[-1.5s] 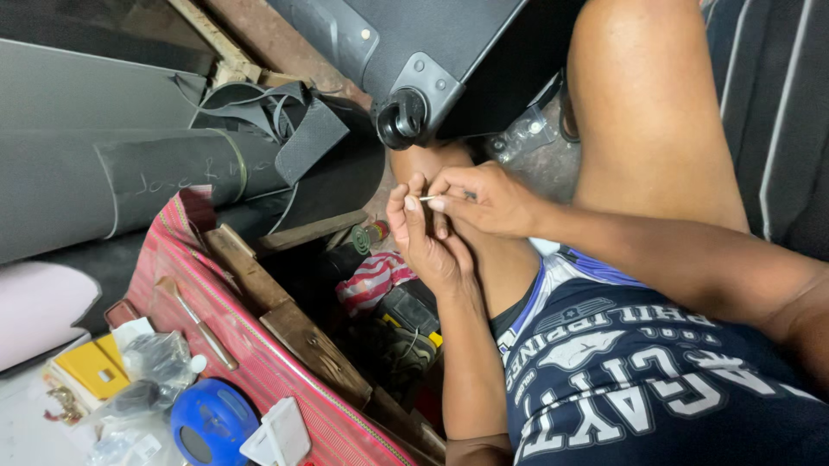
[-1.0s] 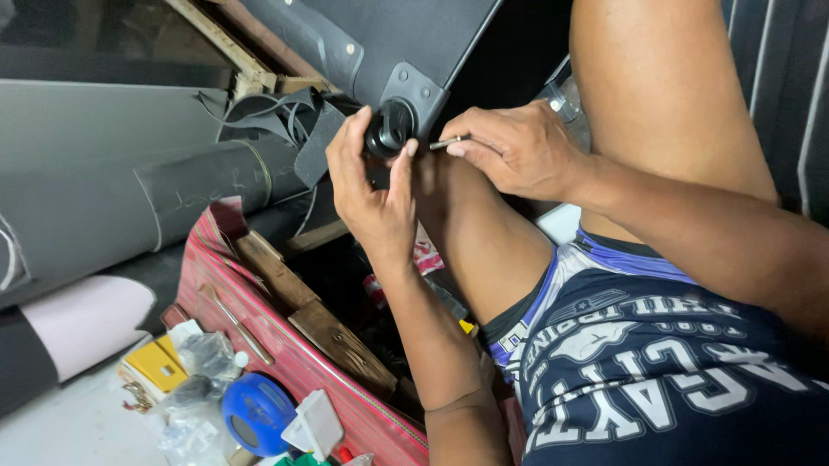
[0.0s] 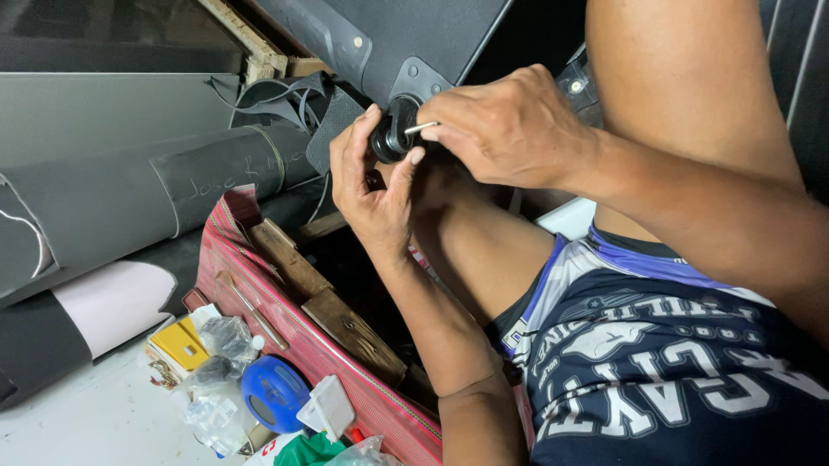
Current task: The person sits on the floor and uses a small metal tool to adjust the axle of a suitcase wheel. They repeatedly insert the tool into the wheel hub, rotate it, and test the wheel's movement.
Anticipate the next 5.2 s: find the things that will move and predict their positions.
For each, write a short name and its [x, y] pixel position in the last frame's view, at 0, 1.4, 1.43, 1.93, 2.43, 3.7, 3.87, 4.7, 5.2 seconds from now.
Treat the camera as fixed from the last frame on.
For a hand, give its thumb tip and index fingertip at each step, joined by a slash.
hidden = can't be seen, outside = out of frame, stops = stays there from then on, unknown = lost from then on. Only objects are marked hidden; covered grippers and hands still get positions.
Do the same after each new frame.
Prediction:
black suitcase caster wheel: [392, 132] [404, 104] [406, 105] [406, 100] [410, 99] [399, 98] [400, 102] [383, 105] [390, 111]
metal axle pin: [418, 128] [428, 118] [430, 117] [423, 111] [406, 112] [401, 95] [401, 93] [386, 101] [380, 102]
left hand: [425, 148]/[373, 113] [428, 123]/[388, 98] [429, 123]/[388, 97] [434, 122]/[386, 101] [426, 124]/[376, 107] [365, 137]/[352, 107] [360, 134]/[353, 112] [340, 138]/[352, 117] [372, 132]/[363, 118]
right hand: [431, 133]/[433, 124] [428, 132]/[448, 121] [430, 131]/[448, 120] [429, 118]/[438, 112] [420, 119]/[430, 112] [397, 83]/[420, 85] [402, 97]/[417, 87] [385, 101]/[402, 87] [381, 102]/[387, 92]

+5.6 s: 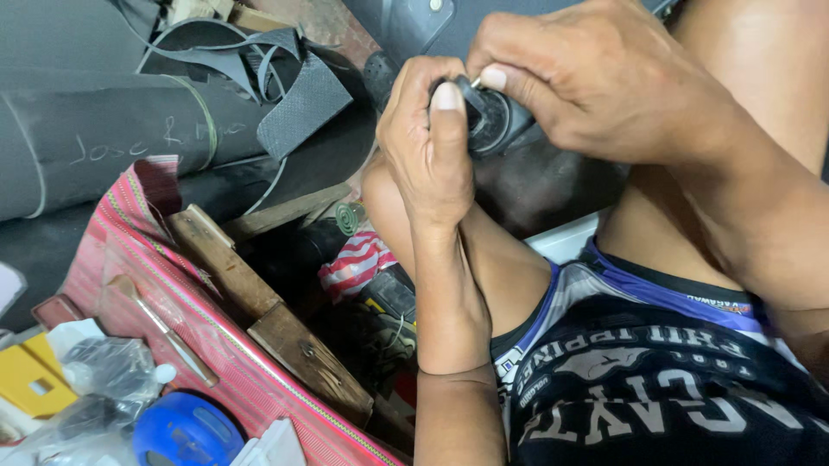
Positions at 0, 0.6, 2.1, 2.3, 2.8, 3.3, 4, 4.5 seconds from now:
black suitcase caster wheel: [462, 104] [481, 75] [473, 109] [478, 102] [489, 119] [516, 116] stops
metal axle pin: [477, 82] [503, 52] hidden hidden hidden hidden hidden hidden
silver hex key: hidden hidden hidden hidden hidden hidden [635, 158] [589, 189]
left hand: [452, 81]/[457, 80] [506, 99]/[470, 57] [479, 132]/[449, 66] [486, 122]/[450, 70] [448, 126]/[451, 99] [494, 134]/[479, 131] [455, 201]/[465, 173] [594, 209]/[593, 195]
right hand: [484, 75]/[491, 69] [512, 33]/[520, 40] [500, 136]/[470, 61] [502, 119]/[485, 58] [534, 109]/[499, 86] [552, 126]/[524, 58] [635, 153]/[580, 137] [607, 170]/[541, 165]

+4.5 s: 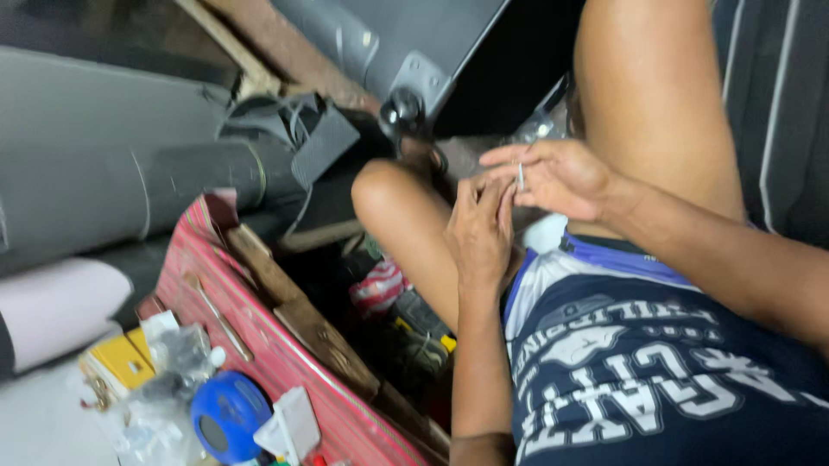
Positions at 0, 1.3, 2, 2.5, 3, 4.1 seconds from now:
silver hex key: [521, 176] [519, 176] [521, 169] [493, 87] [483, 95] [471, 117]
left hand: [510, 184]/[505, 173] [478, 194]/[491, 200] [460, 192]/[469, 200] [402, 157]/[386, 137] [399, 140]/[394, 129] [425, 129]/[376, 126]
right hand: [524, 157]/[485, 164] [495, 197]/[488, 187] [498, 187]/[497, 181] [452, 105]/[450, 89] [437, 107]/[432, 96] [481, 117]/[444, 100]

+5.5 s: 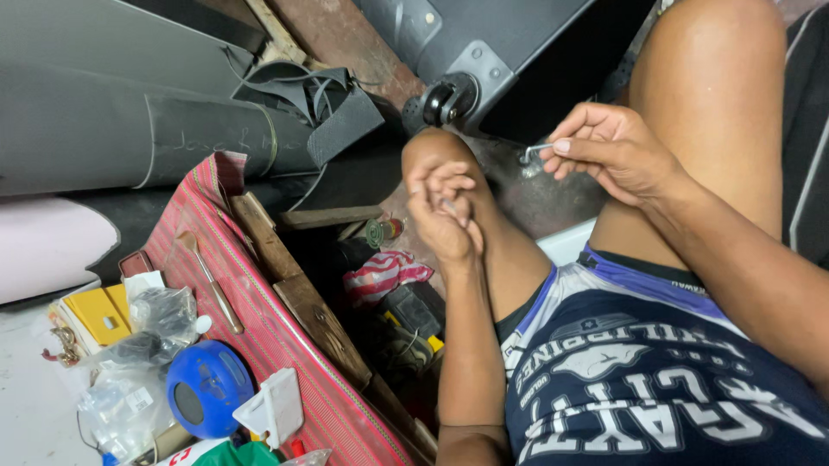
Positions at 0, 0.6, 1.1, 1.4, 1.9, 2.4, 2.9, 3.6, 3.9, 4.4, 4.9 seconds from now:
silver hex key: [539, 148] [535, 184] [519, 185] hidden hidden hidden [527, 185] [489, 99] [472, 91] [474, 85] [483, 92]
silver hex key: hidden [493, 204] [488, 207] hidden hidden hidden [432, 191] [425, 145] [433, 145] [425, 126] [436, 114]
left hand: [411, 177]/[432, 152] [517, 191]/[521, 189] [470, 201]/[470, 169] [492, 202]/[483, 181] [498, 189]/[462, 146] [491, 201]/[493, 193] [411, 183]/[419, 170] [406, 138]/[414, 126] [418, 140]/[427, 131] [421, 137]/[430, 132] [431, 126]/[439, 122]
right hand: [561, 142]/[556, 139] [541, 188]/[535, 177] [531, 189]/[528, 183] [519, 186]/[513, 187] [506, 218]/[503, 222] [507, 201]/[507, 208] [532, 190]/[509, 182] [495, 105]/[499, 93] [481, 89]/[484, 81] [484, 87]/[488, 80] [475, 76]/[486, 72]

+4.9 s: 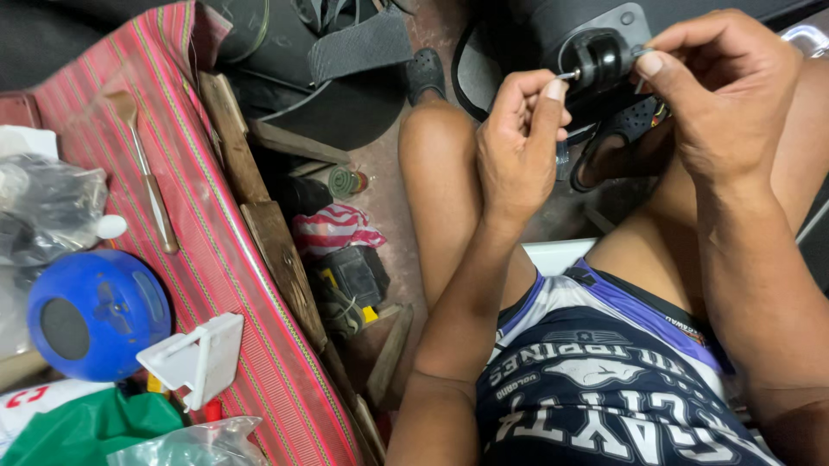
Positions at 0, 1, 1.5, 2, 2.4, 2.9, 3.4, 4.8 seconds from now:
silver hex key: [641, 75] [625, 72] [633, 71] [650, 81] [668, 82] [665, 105] [664, 111] [643, 83]
silver hex key: [567, 76] [550, 75] [553, 77] [563, 80] [565, 80] [582, 85] [575, 91] [569, 83]
left hand: [557, 88]/[560, 87] [541, 81]/[546, 85] [547, 82]/[551, 90] [552, 80]/[555, 92] [555, 79]/[557, 91] [577, 93]/[576, 94] [573, 101]/[571, 95] [569, 92]/[571, 87]
right hand: [646, 52]/[659, 53] [631, 74]/[642, 76] [640, 75]/[652, 74] [657, 87]/[671, 83] [677, 90]/[695, 86] [661, 84]/[662, 83] [677, 104]/[674, 81] [654, 90]/[658, 70]

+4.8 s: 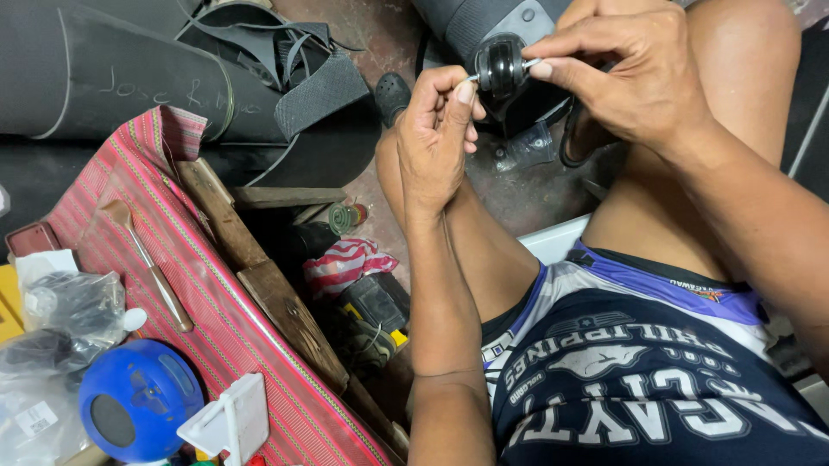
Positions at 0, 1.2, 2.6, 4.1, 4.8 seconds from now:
silver hex key: [532, 63] [557, 90] [553, 101] stops
silver hex key: [471, 79] [465, 51] [477, 95] [472, 96] [475, 90]
left hand: [472, 87]/[476, 81] [475, 79]/[444, 44] [465, 98]/[467, 74] [459, 96]/[459, 76] [468, 108]/[461, 87]
right hand: [545, 68]/[542, 49] [542, 65]/[545, 61] [536, 71]/[536, 68] stops

